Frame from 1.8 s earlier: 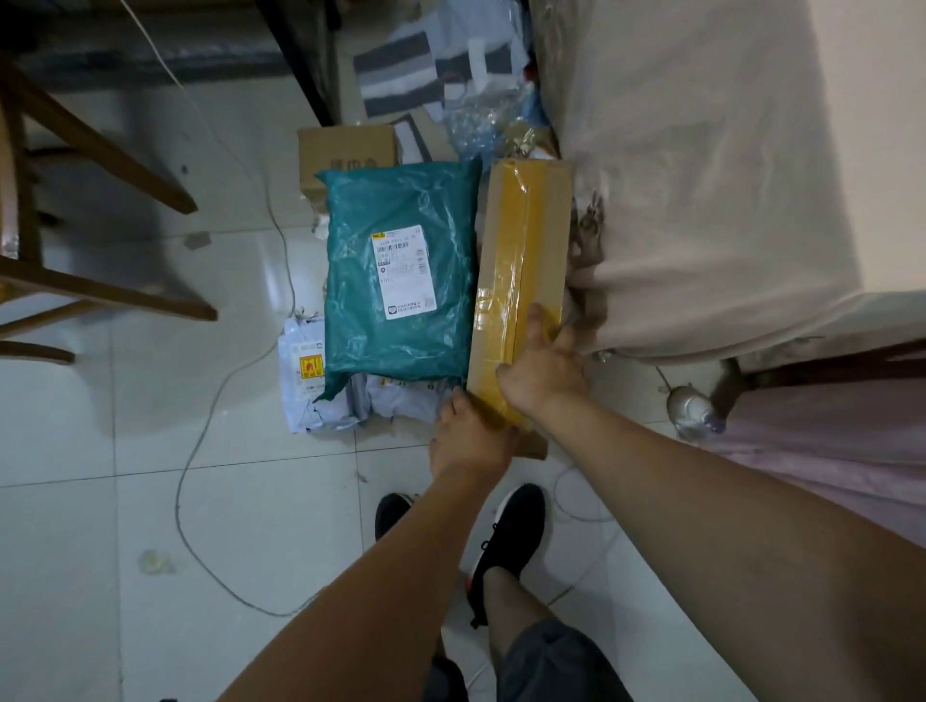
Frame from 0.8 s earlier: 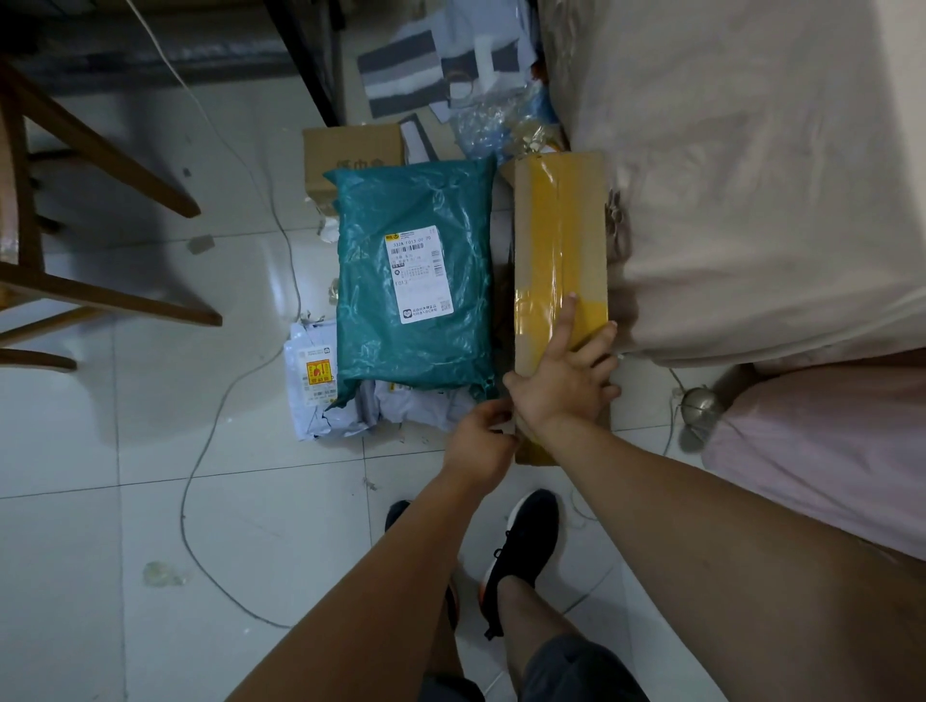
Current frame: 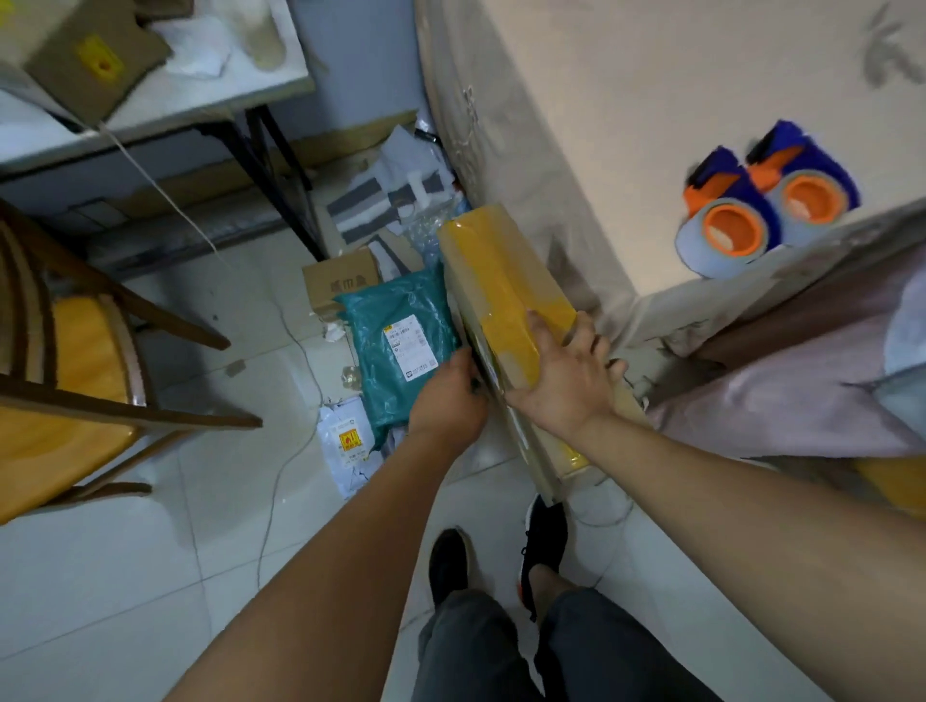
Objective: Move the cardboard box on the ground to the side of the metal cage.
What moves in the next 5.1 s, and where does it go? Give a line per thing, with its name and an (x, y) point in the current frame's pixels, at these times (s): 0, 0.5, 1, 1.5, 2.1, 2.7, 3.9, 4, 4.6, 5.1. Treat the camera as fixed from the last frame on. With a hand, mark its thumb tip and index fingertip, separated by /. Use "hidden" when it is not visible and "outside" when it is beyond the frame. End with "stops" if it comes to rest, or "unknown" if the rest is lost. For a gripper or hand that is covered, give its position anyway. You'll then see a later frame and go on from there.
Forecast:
flat cardboard box with yellow tape: (524, 340) (536, 408) (651, 537) outside outside outside outside outside outside outside
left hand: (478, 390)/(471, 347) (472, 431)/(501, 351) (601, 537)/(625, 455) outside outside outside outside outside outside outside
right hand: (503, 396)/(534, 312) (510, 462)/(555, 354) (625, 605)/(686, 489) outside outside outside outside outside outside outside

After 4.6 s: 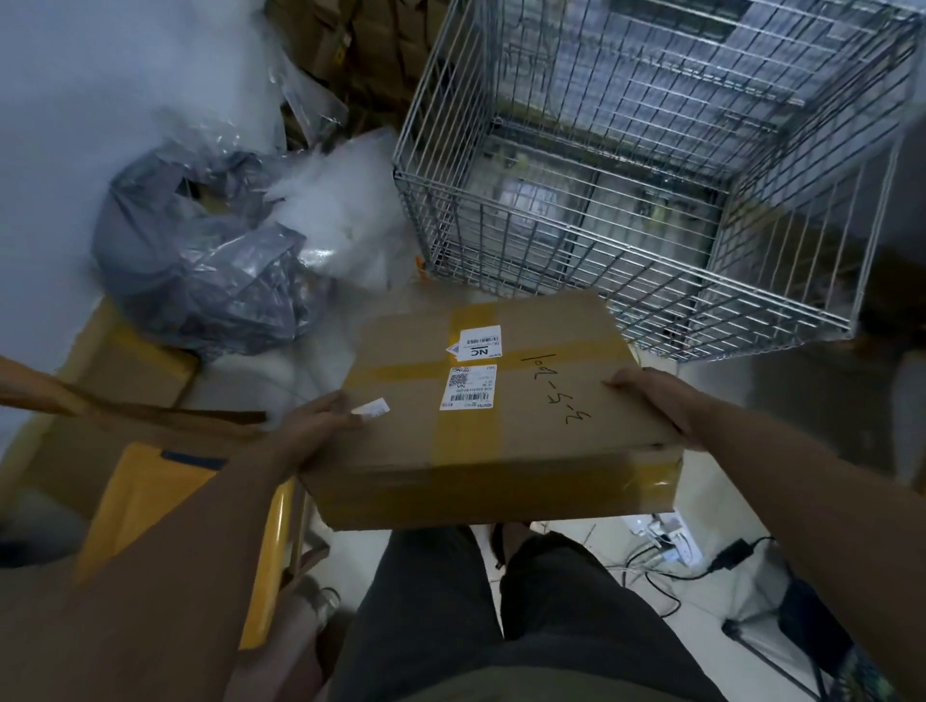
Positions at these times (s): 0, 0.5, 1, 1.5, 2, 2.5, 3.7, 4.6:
flat cardboard box with yellow tape: (492, 408) (420, 345) (420, 315) (438, 308) (446, 302) (429, 301) (490, 298) hidden
left hand: (370, 417)/(353, 398) (347, 310)/(334, 322) (364, 292)/(349, 283) (397, 296)/(377, 275) (412, 285)/(392, 260) (430, 295)/(419, 278) (590, 237)/(599, 240) outside
right hand: (605, 376)/(602, 390) (540, 334)/(528, 347) (505, 297)/(516, 306) (496, 299)/(527, 287) (484, 329)/(512, 293) (480, 326)/(502, 287) (589, 256)/(606, 237) outside

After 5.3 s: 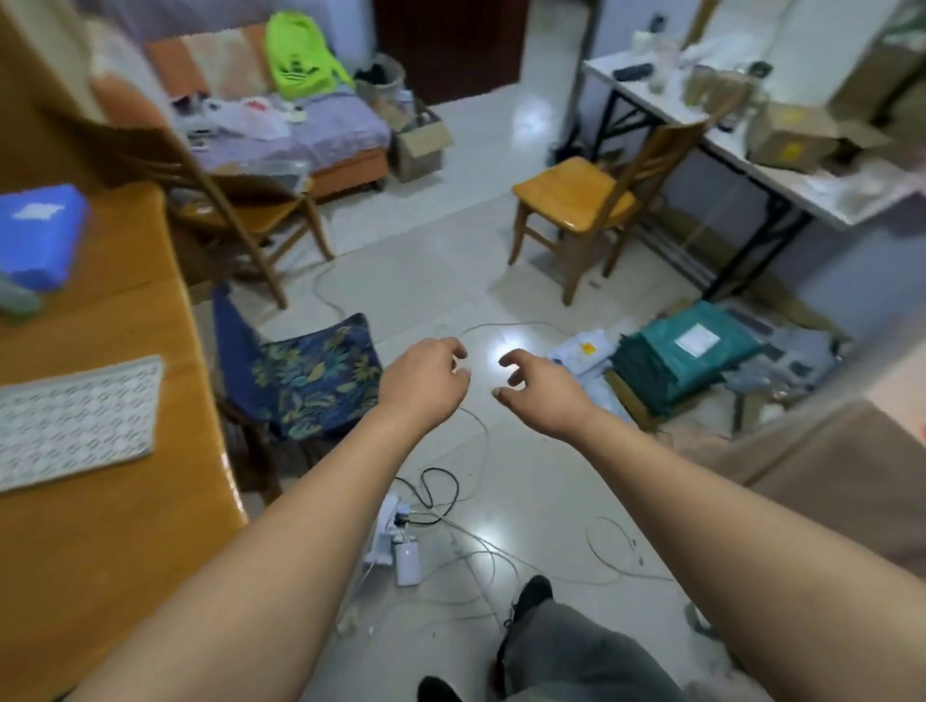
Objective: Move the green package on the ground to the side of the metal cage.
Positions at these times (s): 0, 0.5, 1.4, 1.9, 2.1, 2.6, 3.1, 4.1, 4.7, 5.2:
larger green plastic package: (692, 343) (692, 343) (692, 343) (692, 343) (692, 343) (692, 343) (694, 342) (692, 343) (715, 325) (747, 293)
left hand: (462, 364)/(463, 350) (631, 320)/(634, 308) (745, 244)/(722, 255) (746, 266)/(727, 271) (727, 279)/(712, 282) (691, 325)/(707, 305) (684, 338)/(695, 316) (684, 336)/(692, 309) (707, 320)/(719, 296) (736, 284)/(759, 263)
right hand: (494, 386)/(501, 359) (653, 355)/(663, 338) (741, 287)/(765, 285) (740, 306)/(759, 307) (729, 311)/(749, 319) (698, 341)/(736, 342) (688, 344)/(731, 343) (689, 348)/(734, 357) (711, 328)/(762, 335) (738, 291)/(792, 293)

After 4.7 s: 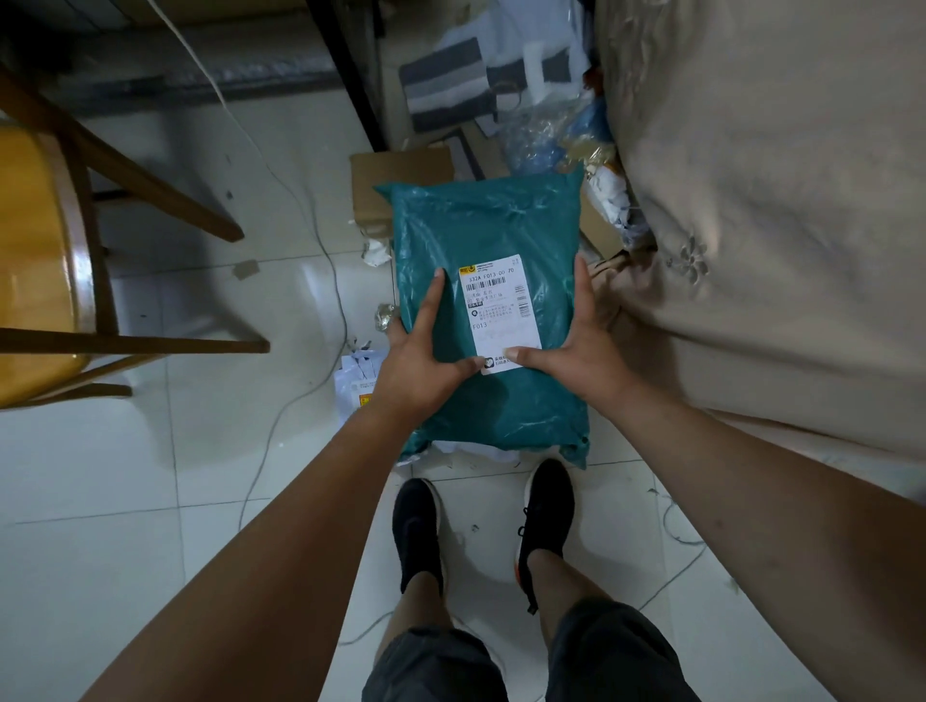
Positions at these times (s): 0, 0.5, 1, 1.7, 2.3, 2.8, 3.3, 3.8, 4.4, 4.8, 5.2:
larger green plastic package: (492, 311) (521, 320) (677, 435) outside outside outside outside outside outside outside outside
left hand: (486, 356)/(437, 268) (495, 386)/(456, 229) (617, 642)/(670, 240) unknown
right hand: (506, 356)/(580, 252) (525, 410)/(630, 242) outside unknown

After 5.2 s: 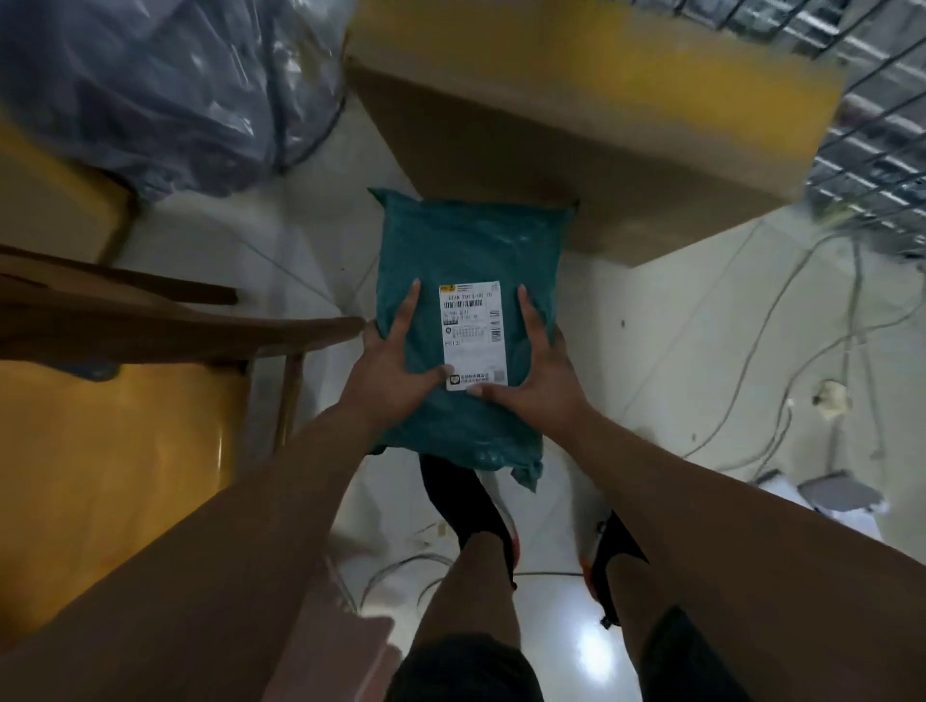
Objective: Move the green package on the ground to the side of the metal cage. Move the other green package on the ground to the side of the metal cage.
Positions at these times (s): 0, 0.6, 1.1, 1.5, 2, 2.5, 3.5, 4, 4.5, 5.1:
larger green plastic package: (466, 330) (472, 287) (475, 294) (460, 312) stops
left hand: (458, 362)/(414, 276) (456, 314)/(428, 254) (460, 322)/(437, 266) (468, 301)/(445, 238) unknown
right hand: (468, 383)/(526, 287) (466, 330)/(511, 263) (470, 328)/(513, 261) (468, 328)/(487, 255) unknown

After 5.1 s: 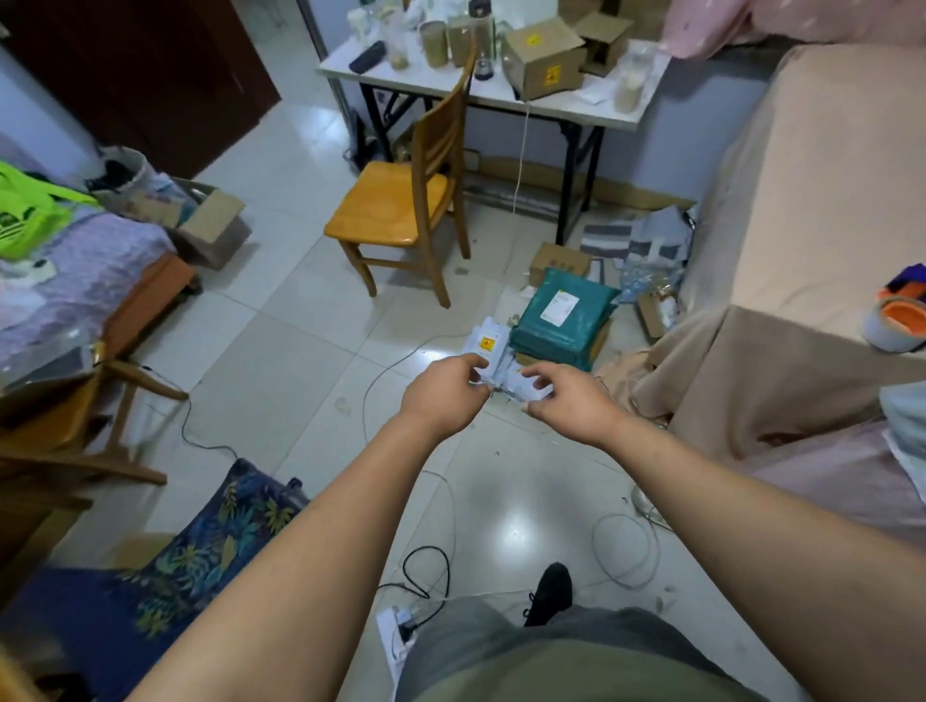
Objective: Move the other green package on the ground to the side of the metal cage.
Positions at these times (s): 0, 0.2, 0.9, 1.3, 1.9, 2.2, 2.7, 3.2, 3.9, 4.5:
smaller green plastic package: (564, 316) (564, 316) (564, 316) (564, 316) (564, 316) (564, 316) (565, 313) (570, 294) (589, 236) (627, 245)
left hand: (487, 382)/(486, 361) (520, 343)/(516, 327) (544, 242)/(551, 231) (560, 224)/(567, 195) (560, 276)/(569, 245) (554, 306)/(562, 279) (561, 311)/(562, 285) (563, 290)/(567, 263) (580, 222)/(597, 191) (620, 229)/(653, 191)
right hand: (526, 408)/(523, 377) (543, 371)/(544, 343) (564, 262)/(576, 249) (570, 235)/(587, 224) (567, 282)/(603, 260) (562, 311)/(596, 289) (562, 314)/(594, 295) (564, 294)/(598, 272) (581, 229)/(635, 207) (618, 236)/(700, 223)

